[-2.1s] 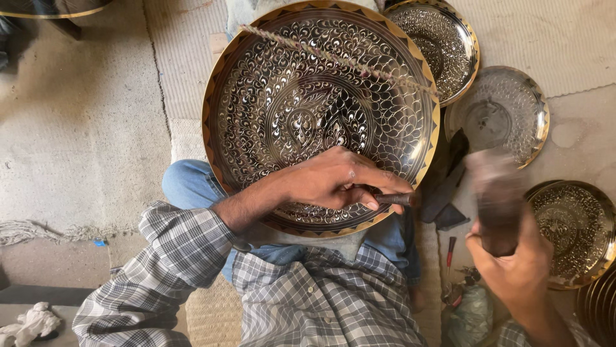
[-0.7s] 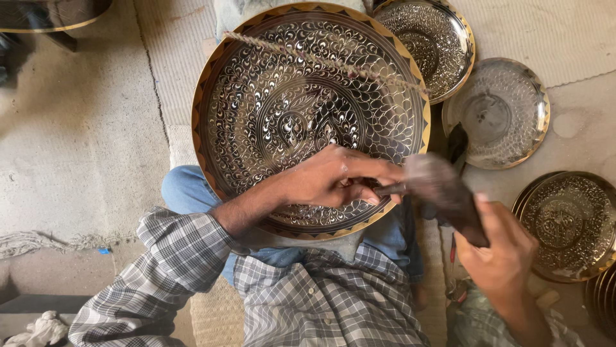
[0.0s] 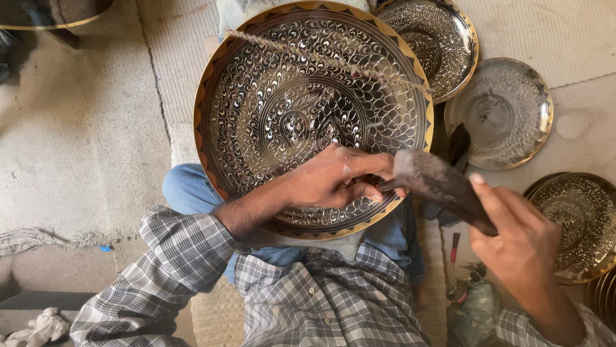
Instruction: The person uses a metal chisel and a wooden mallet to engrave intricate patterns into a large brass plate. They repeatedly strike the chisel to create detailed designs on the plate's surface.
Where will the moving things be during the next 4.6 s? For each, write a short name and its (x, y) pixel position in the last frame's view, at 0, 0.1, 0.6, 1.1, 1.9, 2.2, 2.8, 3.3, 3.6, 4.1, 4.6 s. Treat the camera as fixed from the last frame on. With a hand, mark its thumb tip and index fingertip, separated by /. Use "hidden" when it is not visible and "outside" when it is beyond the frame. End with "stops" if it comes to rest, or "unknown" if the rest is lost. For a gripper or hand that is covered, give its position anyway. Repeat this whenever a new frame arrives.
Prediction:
metal chisel: (388, 185) (395, 183) (395, 183) (394, 185) (407, 187) (401, 207) (402, 213) (403, 216) (398, 215) (403, 219) (409, 213)
dark wooden mallet: (443, 190) (500, 178) (479, 175) (467, 185) (463, 239) (485, 255) (450, 242) (498, 256) (450, 239) (509, 259) (532, 262)
left hand: (383, 200)/(394, 181) (383, 197)/(408, 170) (382, 192)/(412, 170) (383, 197)/(413, 169) (395, 200)/(433, 181) (385, 215)/(425, 204) (385, 219)/(428, 211) (383, 219)/(423, 216) (385, 219)/(423, 220) (384, 222)/(423, 219) (388, 220)/(433, 209)
right hand: (471, 221)/(498, 177) (474, 219)/(506, 174) (469, 220)/(511, 164) (469, 217)/(491, 172) (402, 238)/(433, 223) (430, 256)/(464, 247) (450, 259)/(494, 249) (455, 258)/(496, 246) (459, 256)/(493, 244) (467, 264)/(506, 244) (473, 262)/(509, 252)

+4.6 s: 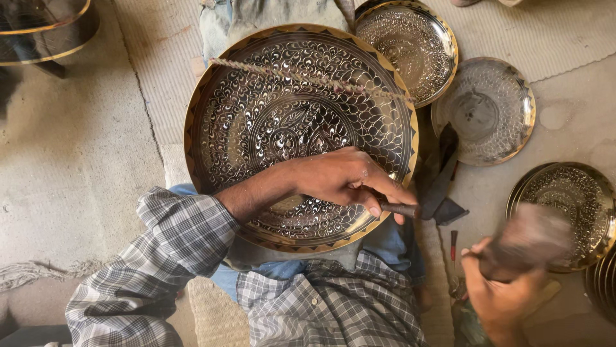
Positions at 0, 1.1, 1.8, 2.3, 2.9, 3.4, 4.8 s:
metal chisel: (398, 208) (365, 187) (370, 196) (366, 187) (364, 186) (366, 185) (345, 181)
dark wooden mallet: (522, 246) (442, 197) (430, 177) (505, 134) (422, 156) (420, 160) (401, 152)
left hand: (379, 217)/(421, 203) (361, 208)/(369, 171) (363, 211)/(379, 180) (363, 204)/(371, 172) (361, 203)/(368, 170) (359, 200)/(369, 168) (354, 199)/(345, 170)
right hand: (466, 252)/(499, 239) (403, 225)/(423, 209) (443, 215)/(457, 166) (456, 196)/(493, 138) (448, 200)/(446, 134) (448, 202)/(444, 142) (447, 181)/(428, 133)

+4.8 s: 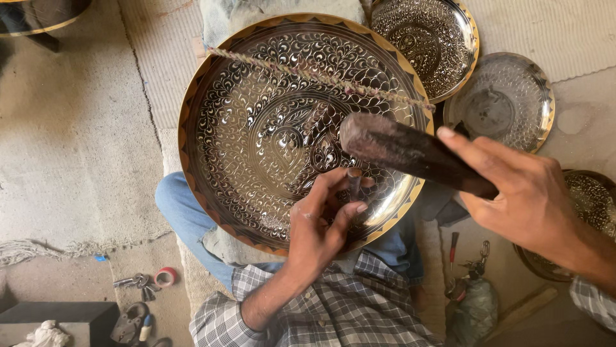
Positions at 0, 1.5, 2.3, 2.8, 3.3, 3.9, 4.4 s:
metal chisel: (353, 185) (351, 189) (353, 186) (251, 312) (245, 255) (237, 184) (297, 118)
dark wooden mallet: (416, 154) (397, 162) (397, 156) (480, 154) (480, 233) (482, 241) (484, 245)
left hand: (361, 205)/(354, 174) (360, 202)/(347, 181) (360, 200)/(352, 170) (288, 264)/(270, 235) outside (254, 196)/(237, 171) (313, 132)/(297, 95)
right hand: (463, 188)/(448, 136) (479, 194)/(416, 138) (458, 189)/(418, 125) (444, 203)/(462, 169) (406, 227)/(462, 204) (408, 226)/(469, 208) (410, 229)/(467, 209)

